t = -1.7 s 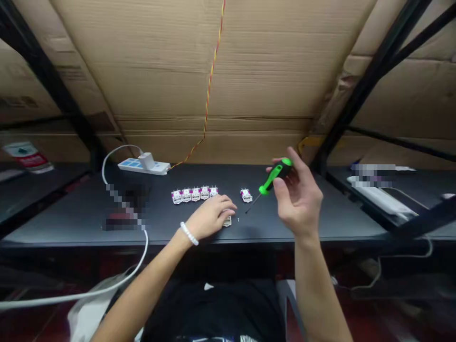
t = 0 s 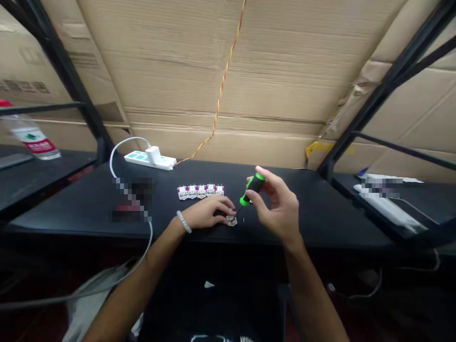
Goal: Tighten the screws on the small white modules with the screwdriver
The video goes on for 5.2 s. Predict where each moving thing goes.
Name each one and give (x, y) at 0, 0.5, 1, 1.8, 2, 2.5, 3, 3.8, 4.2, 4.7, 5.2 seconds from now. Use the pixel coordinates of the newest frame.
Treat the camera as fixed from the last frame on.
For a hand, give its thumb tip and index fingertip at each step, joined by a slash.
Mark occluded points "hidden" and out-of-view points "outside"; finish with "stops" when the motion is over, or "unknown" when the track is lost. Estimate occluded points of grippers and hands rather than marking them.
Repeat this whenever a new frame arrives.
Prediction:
right hand: (248, 193)/(254, 169) (248, 195)/(253, 170) (242, 196)/(245, 173) (252, 195)/(245, 174) (245, 191)/(246, 172) (245, 186)/(236, 165) (243, 189)/(243, 171) (245, 185)/(241, 163) (246, 187)/(241, 165) (241, 186)/(241, 167) (242, 186)/(238, 162)

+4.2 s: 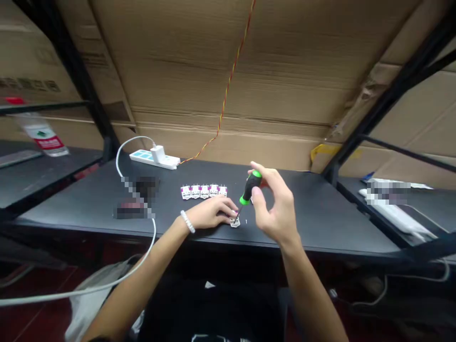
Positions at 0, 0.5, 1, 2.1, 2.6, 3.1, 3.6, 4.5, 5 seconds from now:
green and black screwdriver: (248, 192) (248, 193) (247, 190) (245, 190) (245, 190) (247, 190) (249, 190) (258, 191) (272, 189)
left hand: (232, 223)/(237, 222) (232, 223)/(237, 223) (233, 223)/(237, 222) (233, 223)/(237, 222) (233, 223)/(236, 223) (233, 223)/(236, 222) (234, 225)/(237, 225) (234, 224)/(239, 222) (238, 231)/(247, 223)
right hand: (250, 189)/(246, 166) (245, 188)/(246, 168) (246, 187)/(243, 163) (250, 187)/(242, 167) (243, 187)/(244, 167) (246, 184)/(245, 163) (247, 184)/(248, 157) (257, 186)/(265, 157) (271, 182)/(284, 160)

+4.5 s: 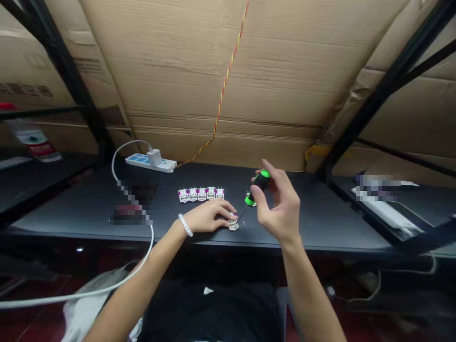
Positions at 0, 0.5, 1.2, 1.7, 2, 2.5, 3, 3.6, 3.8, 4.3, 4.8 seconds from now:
green and black screwdriver: (254, 193) (268, 190) (287, 188) (296, 187) (300, 186) (303, 186) (307, 187) stops
small white and magenta module: (233, 225) (230, 223) (230, 223) hidden hidden hidden hidden (239, 198) stops
left hand: (232, 226)/(237, 224) (236, 233)/(245, 224) (235, 231)/(243, 223) (242, 225)/(249, 224) (241, 224)/(249, 228) (241, 219)/(247, 224) (239, 206)/(243, 211) (237, 205)/(243, 200) (238, 205)/(243, 198) (243, 214)/(246, 202) (245, 207)/(246, 198)
right hand: (254, 188)/(260, 160) (267, 184)/(278, 162) (289, 180)/(304, 161) (297, 179)/(314, 161) (300, 178)/(315, 160) (304, 177)/(319, 160) (308, 177)/(324, 160) stops

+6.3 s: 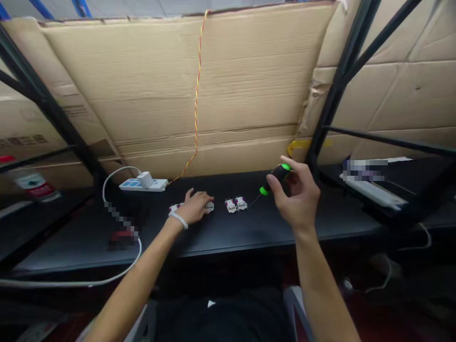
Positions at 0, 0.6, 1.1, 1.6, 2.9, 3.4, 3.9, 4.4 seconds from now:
green and black screwdriver: (270, 184) (235, 201) (231, 202) (227, 204) (223, 200) (226, 202) (227, 202) (224, 200)
small white and magenta module: (209, 205) (217, 228) (213, 230) (213, 230) (220, 228) stops
left hand: (206, 211)/(214, 203) (219, 235)/(223, 220) (218, 238)/(221, 222) (219, 239)/(222, 222) (228, 240)/(229, 223) stops
right hand: (268, 177)/(278, 159) (233, 200)/(235, 179) (229, 201)/(232, 179) (227, 203)/(227, 180) (226, 195)/(220, 177) (225, 197)/(223, 182) (227, 194)/(223, 182) (225, 194)/(219, 179)

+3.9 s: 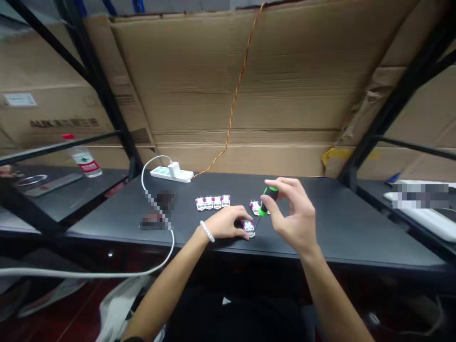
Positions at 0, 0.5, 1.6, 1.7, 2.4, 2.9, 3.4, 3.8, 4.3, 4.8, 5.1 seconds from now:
right hand: (265, 196)/(264, 183) (264, 196)/(259, 179) (264, 195)/(260, 177) (262, 194)/(261, 179) (260, 194)/(260, 177) (262, 192)/(259, 174) (265, 191)/(257, 173) (262, 193)/(259, 171) (260, 197)/(259, 177) (275, 199)/(276, 173) (268, 201)/(274, 178)

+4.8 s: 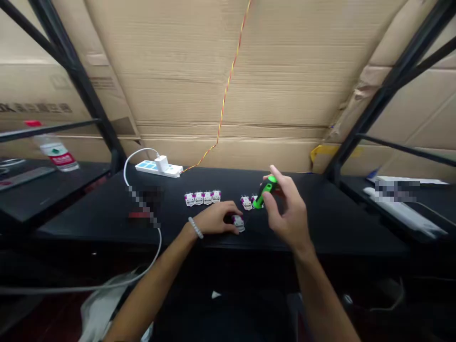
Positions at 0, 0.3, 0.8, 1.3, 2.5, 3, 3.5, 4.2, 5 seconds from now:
green and black screwdriver: (262, 196) (262, 199) (263, 197) (268, 195) (282, 192) (282, 192) (282, 192) (286, 191) (270, 196)
left hand: (241, 236)/(244, 219) (241, 236)/(243, 219) (240, 235)/(243, 219) (239, 234)/(243, 218) (243, 223)/(242, 230) (241, 223)/(242, 230) (240, 224)/(242, 230) (247, 220)/(244, 224) (234, 229)/(242, 222)
right hand: (265, 194)/(267, 167) (258, 196)/(265, 172) (259, 194)/(265, 169) (269, 191)/(278, 164) (282, 187)/(295, 160) (282, 187)/(294, 161) (283, 187)/(295, 160) (287, 185)/(300, 159) (265, 192)/(275, 168)

